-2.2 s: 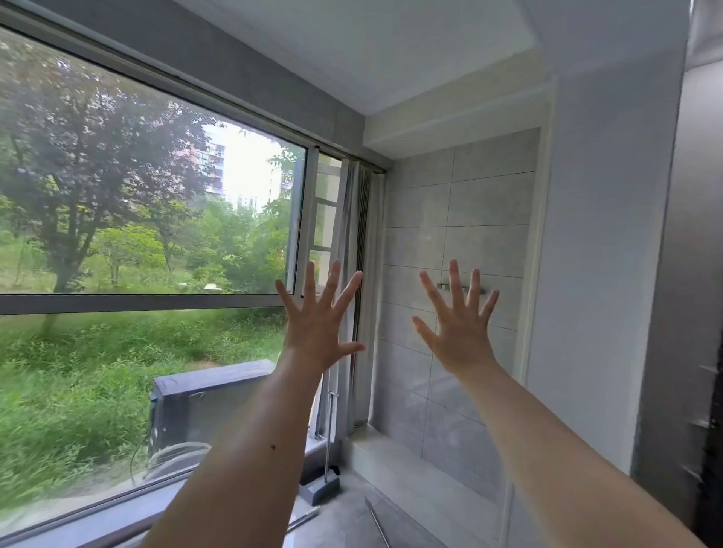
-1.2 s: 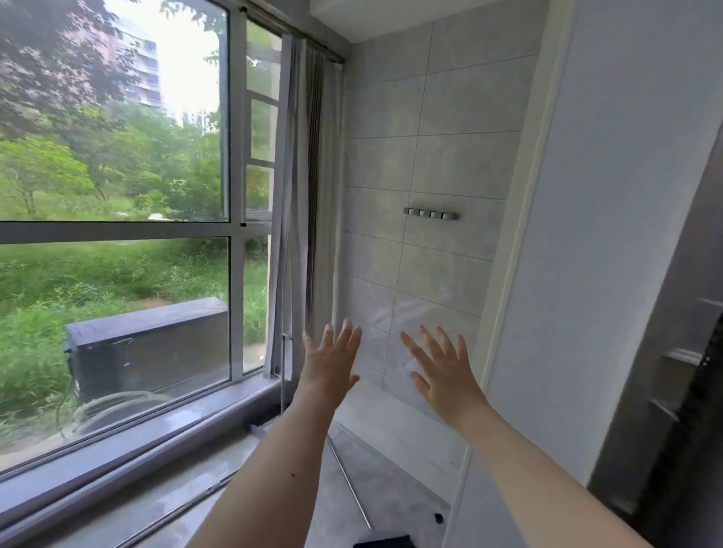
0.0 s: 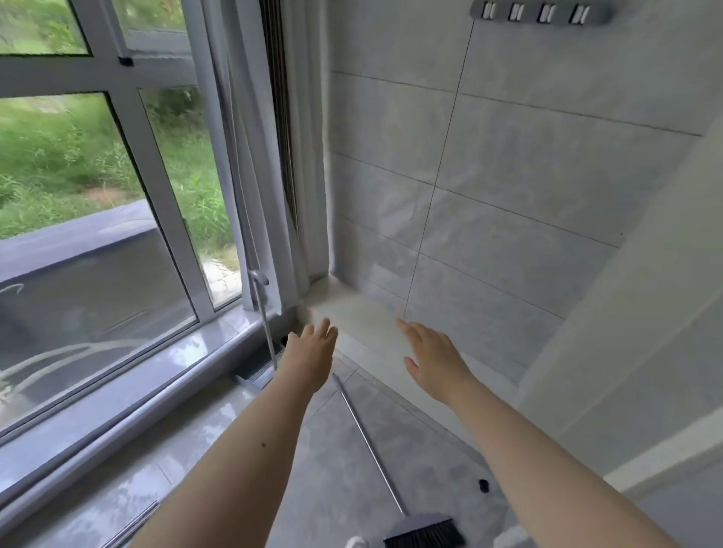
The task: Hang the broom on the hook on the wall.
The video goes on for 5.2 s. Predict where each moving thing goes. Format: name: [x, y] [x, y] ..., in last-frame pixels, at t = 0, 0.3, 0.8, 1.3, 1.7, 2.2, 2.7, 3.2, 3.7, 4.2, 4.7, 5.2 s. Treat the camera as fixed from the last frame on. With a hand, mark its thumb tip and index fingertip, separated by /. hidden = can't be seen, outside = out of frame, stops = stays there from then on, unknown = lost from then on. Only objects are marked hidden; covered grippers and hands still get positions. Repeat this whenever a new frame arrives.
gray broom with black bristles: [377, 460] [377, 460] [377, 460] [377, 460] [371, 443] [380, 390] [396, 307] [405, 211] [434, 136] [479, 78] [479, 54] [475, 47]
left hand: [328, 353]/[332, 325] [345, 333]/[349, 324] [351, 383]/[352, 380] [355, 417]/[351, 417] [358, 412]/[356, 418] [377, 364]/[377, 371] [396, 280]/[390, 291] [410, 179]/[403, 190] [444, 106]/[437, 104] [487, 32]/[483, 38] outside outside
right hand: [405, 352]/[399, 314] [395, 332]/[393, 314] [381, 390]/[383, 392] [365, 431]/[370, 432] [367, 435]/[368, 437] [382, 396]/[384, 399] [398, 322]/[402, 324] [413, 230]/[416, 231] [441, 148]/[448, 151] [478, 95]/[486, 96] [476, 72]/[483, 75] [470, 69]/[481, 70]

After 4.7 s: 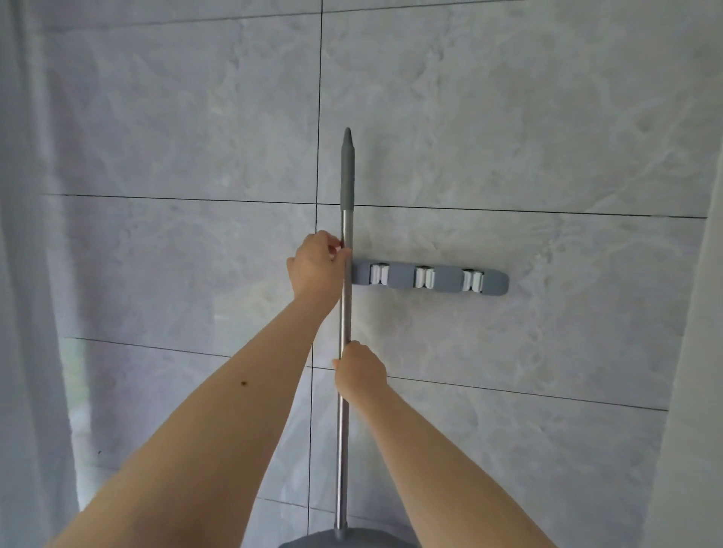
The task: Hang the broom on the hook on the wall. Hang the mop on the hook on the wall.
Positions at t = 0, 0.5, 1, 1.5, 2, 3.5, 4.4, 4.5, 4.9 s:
gray broom with black bristles: [345, 356] [335, 335] [334, 344] [337, 360] [337, 375] stops
left hand: [341, 246]/[336, 245] [344, 232]/[337, 237] [325, 242]/[330, 247] [268, 312]/[274, 320] outside unknown
right hand: [339, 355]/[350, 353] [325, 344]/[341, 338] [330, 355]/[339, 365] [313, 404]/[312, 398] outside unknown

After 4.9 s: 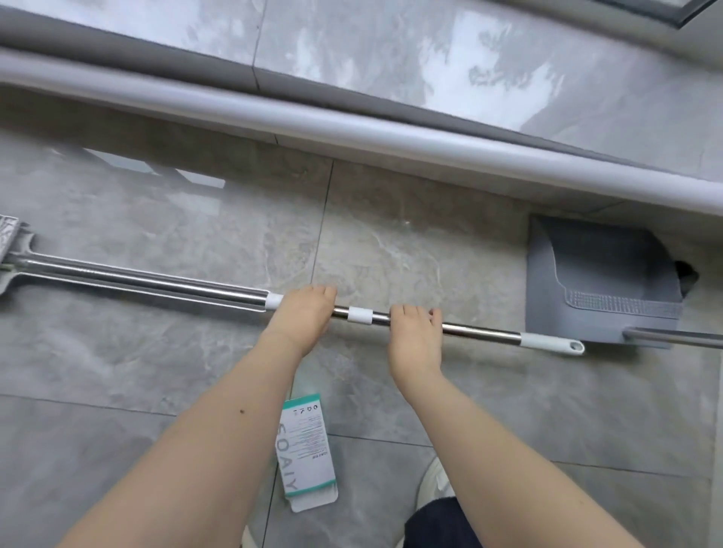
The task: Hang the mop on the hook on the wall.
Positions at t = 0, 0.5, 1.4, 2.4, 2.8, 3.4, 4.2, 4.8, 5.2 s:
flat mop with steel and white handle: [203, 292] [145, 199] hidden hidden hidden hidden hidden hidden hidden
left hand: [322, 309]/[325, 295] [304, 191]/[305, 169] unknown
right hand: [408, 328]/[396, 314] [516, 234]/[472, 177] unknown

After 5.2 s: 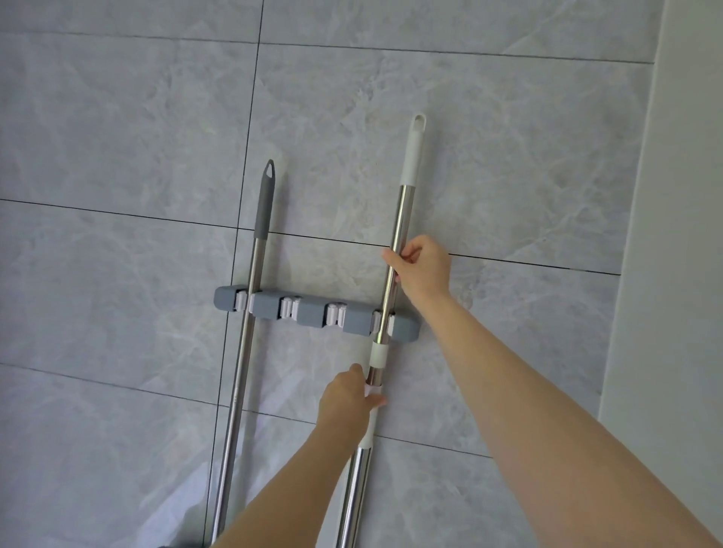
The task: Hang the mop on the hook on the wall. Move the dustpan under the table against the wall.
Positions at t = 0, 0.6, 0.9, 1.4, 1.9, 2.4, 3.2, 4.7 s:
flat mop with steel and white handle: [368, 420] [369, 426] [372, 451] [372, 451] hidden hidden hidden hidden
left hand: [382, 394]/[364, 391] [369, 395]/[351, 388] [299, 422]/[286, 417] outside unknown
right hand: [383, 252]/[404, 257] [390, 284]/[393, 276] [329, 313]/[339, 306] outside unknown

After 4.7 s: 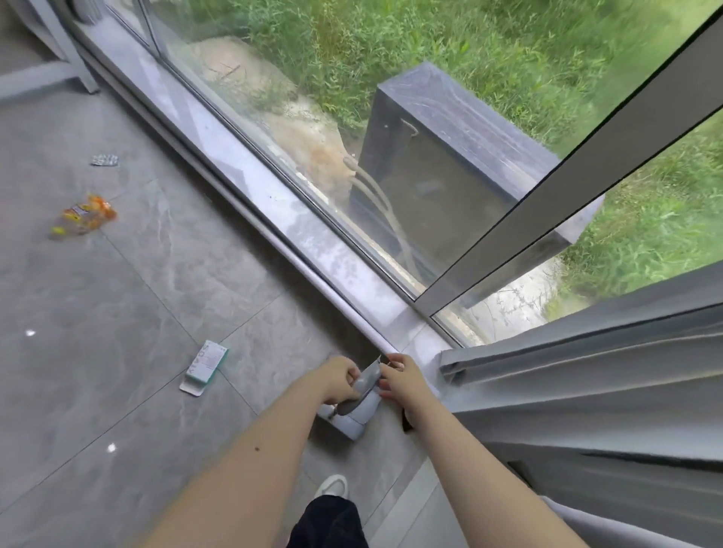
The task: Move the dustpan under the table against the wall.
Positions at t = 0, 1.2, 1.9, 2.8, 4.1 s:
gray long-handled dustpan: [350, 412] [85, 311] outside outside outside
left hand: [354, 393]/[359, 391] outside outside outside outside
right hand: [380, 370]/[383, 362] outside outside outside outside

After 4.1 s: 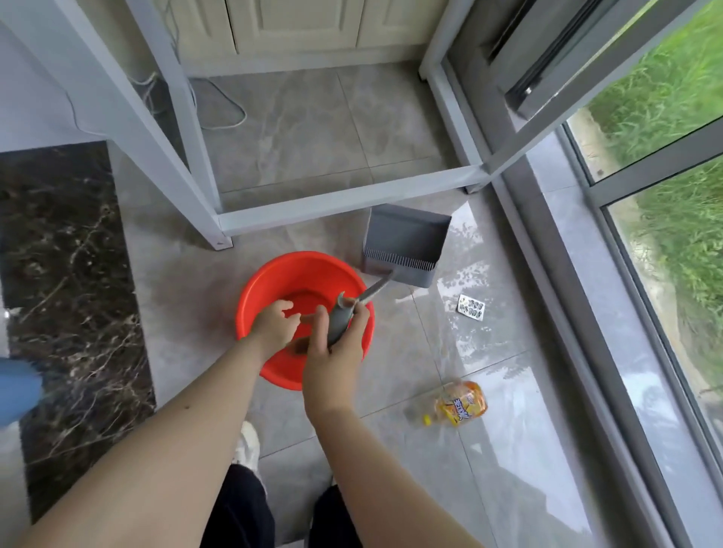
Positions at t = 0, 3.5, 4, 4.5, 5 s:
gray long-handled dustpan: [404, 249] [103, 435] outside outside outside
red plastic bucket: [303, 320] [79, 401] outside outside outside
left hand: [295, 322]/[289, 307] [24, 377]/[22, 386] outside outside outside
right hand: [321, 307]/[331, 296] [91, 366]/[82, 375] outside outside outside

